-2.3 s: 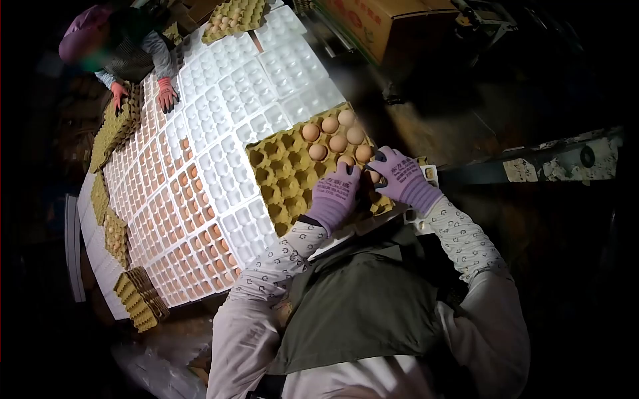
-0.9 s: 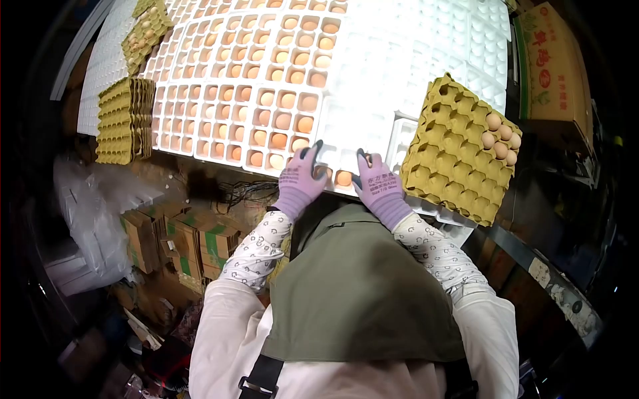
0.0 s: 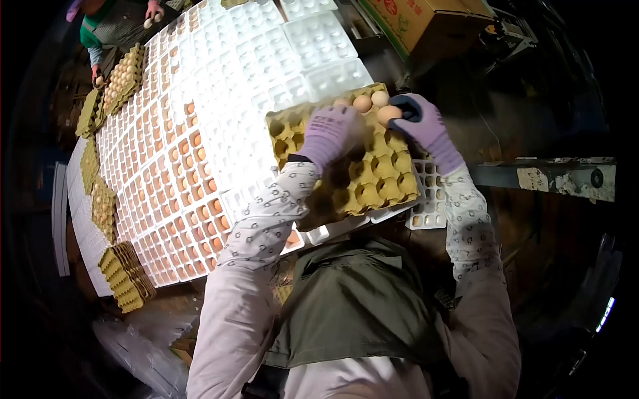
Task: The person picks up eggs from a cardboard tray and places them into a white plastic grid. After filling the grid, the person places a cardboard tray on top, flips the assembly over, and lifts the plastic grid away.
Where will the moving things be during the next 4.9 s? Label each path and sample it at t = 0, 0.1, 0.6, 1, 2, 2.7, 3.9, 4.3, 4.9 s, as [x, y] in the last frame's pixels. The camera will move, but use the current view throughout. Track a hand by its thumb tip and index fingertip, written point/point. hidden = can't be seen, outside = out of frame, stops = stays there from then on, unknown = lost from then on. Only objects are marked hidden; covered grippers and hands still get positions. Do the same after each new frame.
yellow cardboard egg tray: [344, 160] [344, 160] [344, 160] [344, 160] [344, 160] [332, 156] [116, 283] stops
yellow cardboard egg tray: hidden hidden hidden hidden hidden hidden [295, 168] [339, 152] [339, 152]
handful of brown eggs: [342, 106] [341, 107] [360, 95] [250, 159] hidden [245, 200] [245, 200] [245, 200] hidden
handful of brown eggs: [389, 115] [431, 110] [399, 87] [386, 81] hidden [269, 195] [269, 195] [269, 195] hidden
handful of brown eggs: hidden hidden hidden hidden hidden hidden hidden [316, 201] [301, 177]
handful of brown eggs: hidden hidden hidden hidden hidden hidden hidden [363, 201] [328, 178]
left hand: [353, 134]/[351, 111] [344, 107]/[335, 97] [365, 110]/[363, 97] [236, 155]/[247, 149] [243, 185]/[233, 168] [293, 192]/[273, 177] [131, 265]/[120, 269] [323, 231]/[322, 212] [306, 190]/[300, 169]
right hand: [397, 119]/[393, 107] [423, 111]/[419, 101] [401, 92]/[395, 76] [383, 83]/[381, 78] [246, 198]/[239, 169] [415, 156]/[407, 153] [239, 222]/[243, 201] [349, 222]/[347, 201] [337, 195]/[330, 181]

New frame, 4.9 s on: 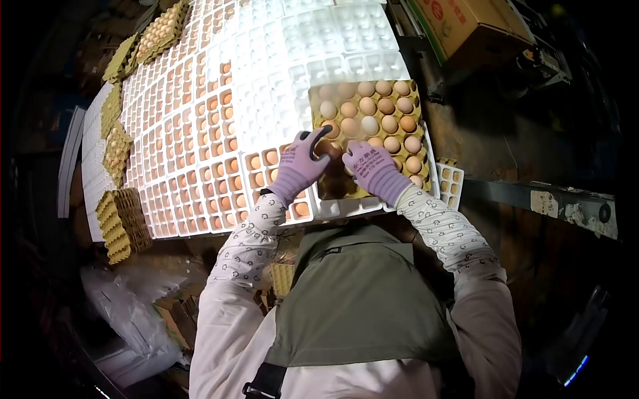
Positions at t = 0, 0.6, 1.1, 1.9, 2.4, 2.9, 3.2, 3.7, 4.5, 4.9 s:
handful of brown eggs: [326, 149] [249, 156] [236, 123] [253, 132] [253, 132] hidden hidden hidden hidden hidden
handful of brown eggs: [351, 156] [324, 137] [267, 117] [280, 123] [280, 123] hidden hidden hidden hidden hidden
brown egg: hidden hidden hidden [327, 128] [202, 131] [122, 158] [119, 156] hidden hidden hidden
handful of brown eggs: hidden hidden hidden [355, 130] [360, 132] [277, 149] [266, 149] [340, 158] [394, 76] [371, 80]
handful of brown eggs: hidden hidden hidden hidden hidden hidden hidden [297, 85] [322, 69] [310, 66]
left hand: [329, 161]/[327, 139] [242, 146]/[253, 144] [231, 117]/[225, 101] [328, 141]/[326, 111] [200, 134]/[205, 130] [126, 152]/[121, 158] [118, 156]/[118, 161] [272, 131]/[272, 106] [328, 84]/[328, 72] [312, 81]/[306, 75]
right hand: [357, 172]/[353, 157] [311, 142]/[317, 127] [248, 114]/[253, 96] [354, 132]/[353, 116] [362, 118]/[342, 125] [263, 135]/[257, 137] [249, 137]/[246, 139] [307, 157]/[310, 146] [385, 83]/[380, 74] [367, 79]/[370, 71]

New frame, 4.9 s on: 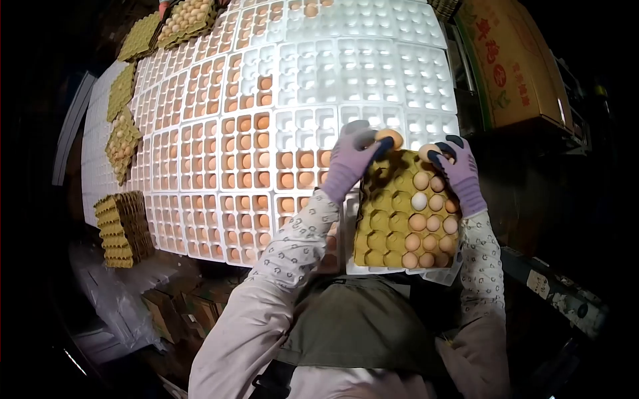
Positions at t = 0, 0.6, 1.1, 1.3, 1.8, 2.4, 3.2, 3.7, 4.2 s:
handful of brown eggs: [430, 153] [319, 117] [329, 125] [329, 125] hidden hidden hidden hidden hidden
handful of brown eggs: [387, 140] [273, 133] [308, 133] [324, 134] hidden hidden hidden hidden hidden
handful of brown eggs: hidden hidden hidden [413, 241] [414, 231] [399, 217] [289, 98] [292, 94] [295, 90]
handful of brown eggs: hidden hidden hidden [442, 261] [437, 251] [455, 240] [324, 80] [326, 86] [326, 86]
left hand: [378, 149]/[371, 135] [280, 129]/[272, 107] [340, 142]/[331, 115] [415, 277]/[425, 252] [412, 254]/[424, 236] [406, 225]/[413, 213] [285, 95]/[282, 73] [325, 90]/[311, 66] [424, 209]/[422, 192]
right hand: [432, 158]/[435, 147] [307, 115]/[312, 98] [422, 214]/[440, 197] [444, 270]/[450, 256] [436, 275]/[443, 256] [452, 255]/[457, 238] [313, 76]/[323, 62] [374, 147]/[391, 125] [464, 239]/[469, 221]

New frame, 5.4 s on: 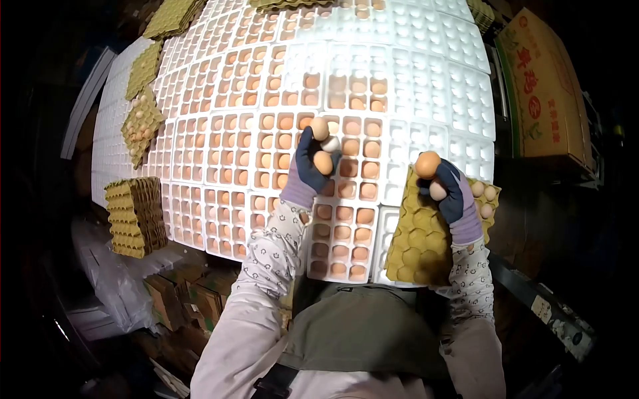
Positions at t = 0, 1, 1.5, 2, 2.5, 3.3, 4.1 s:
yellow cardboard egg tray: [439, 227] [439, 227] [439, 227] [439, 227] [439, 227] [439, 227] [421, 221]
handful of eggs: [323, 146] [296, 58] hidden hidden hidden hidden hidden
handful of brown eggs: [431, 174] [350, 67] hidden hidden hidden hidden hidden
handful of brown eggs: hidden hidden [468, 198] [483, 190] [497, 185] hidden hidden
handful of brown eggs: hidden hidden [484, 213] [513, 221] [518, 231] hidden hidden
left hand: [324, 137]/[325, 130] [308, 55]/[300, 42] [444, 217]/[453, 193] [482, 198]/[484, 180] [495, 190]/[493, 173] [437, 90]/[438, 70] [367, 266]/[352, 233]
right hand: [438, 169]/[428, 164] [334, 68]/[343, 51] [477, 216]/[485, 202] [504, 226]/[512, 209] [527, 228]/[521, 217] [448, 113]/[462, 96] [479, 249]/[487, 231]

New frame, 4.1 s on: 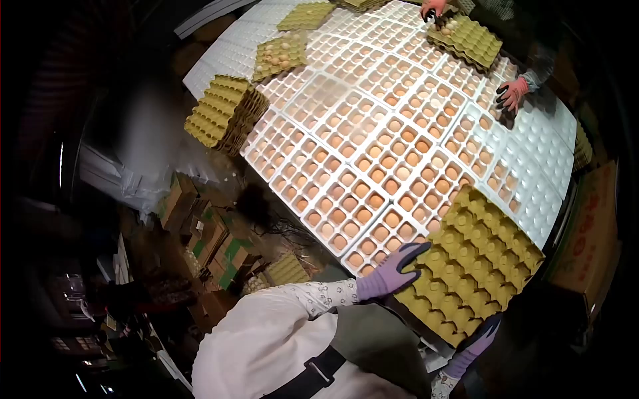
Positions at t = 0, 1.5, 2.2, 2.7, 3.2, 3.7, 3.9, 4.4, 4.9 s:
yellow cardboard egg tray: [467, 265] [217, 107] stops
handful of brown eggs: hidden [426, 285] [425, 265] [440, 283] [452, 264] [483, 208] stops
handful of brown eggs: hidden [435, 307] [440, 309] [461, 322] [470, 303] [498, 233] [499, 223] stops
left hand: [415, 272]/[420, 240] [357, 188]/[360, 175] [441, 275]/[442, 268] [437, 293]/[448, 284] [462, 260]/[462, 262] [485, 217]/[491, 205] [482, 203]/[490, 180] [479, 241]/[490, 220] [466, 254]/[467, 249]
right hand: [486, 322]/[498, 313] [472, 322]/[486, 323] [442, 317]/[448, 308] [458, 327]/[466, 319] [467, 310]/[476, 302] [503, 233]/[513, 222] [498, 210]/[509, 203] [469, 293]/[479, 282] [457, 288]/[468, 279]

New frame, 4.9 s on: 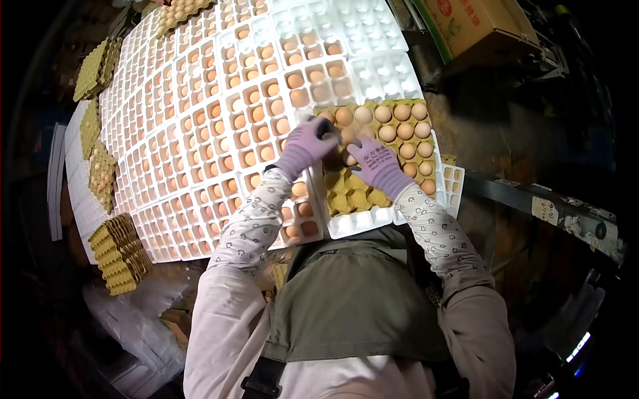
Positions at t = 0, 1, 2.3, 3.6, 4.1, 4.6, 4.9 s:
handful of brown eggs: [327, 134] [362, 67] [378, 79] hidden hidden hidden hidden
handful of brown eggs: [352, 154] [407, 74] [409, 80] hidden hidden hidden hidden
handful of brown eggs: hidden [398, 165] [396, 160] [356, 36] stops
handful of brown eggs: hidden [427, 172] [454, 194] [380, 46] [385, 40] stops
handful of brown eggs: hidden hidden hidden hidden hidden [331, 118] [318, 110]
handful of brown eggs: hidden hidden hidden hidden hidden [395, 150] [417, 146]
left hand: [324, 136]/[323, 130] [367, 75]/[367, 57] [401, 185]/[401, 166] [361, 38]/[360, 27] [377, 31]/[369, 15] [335, 144]/[334, 112] [317, 111]/[312, 92]
right hand: [357, 165]/[355, 148] [399, 84]/[402, 68] [445, 198]/[448, 178] [384, 42]/[388, 31] [388, 32]/[393, 17] [404, 162]/[399, 144] [413, 150]/[409, 135]

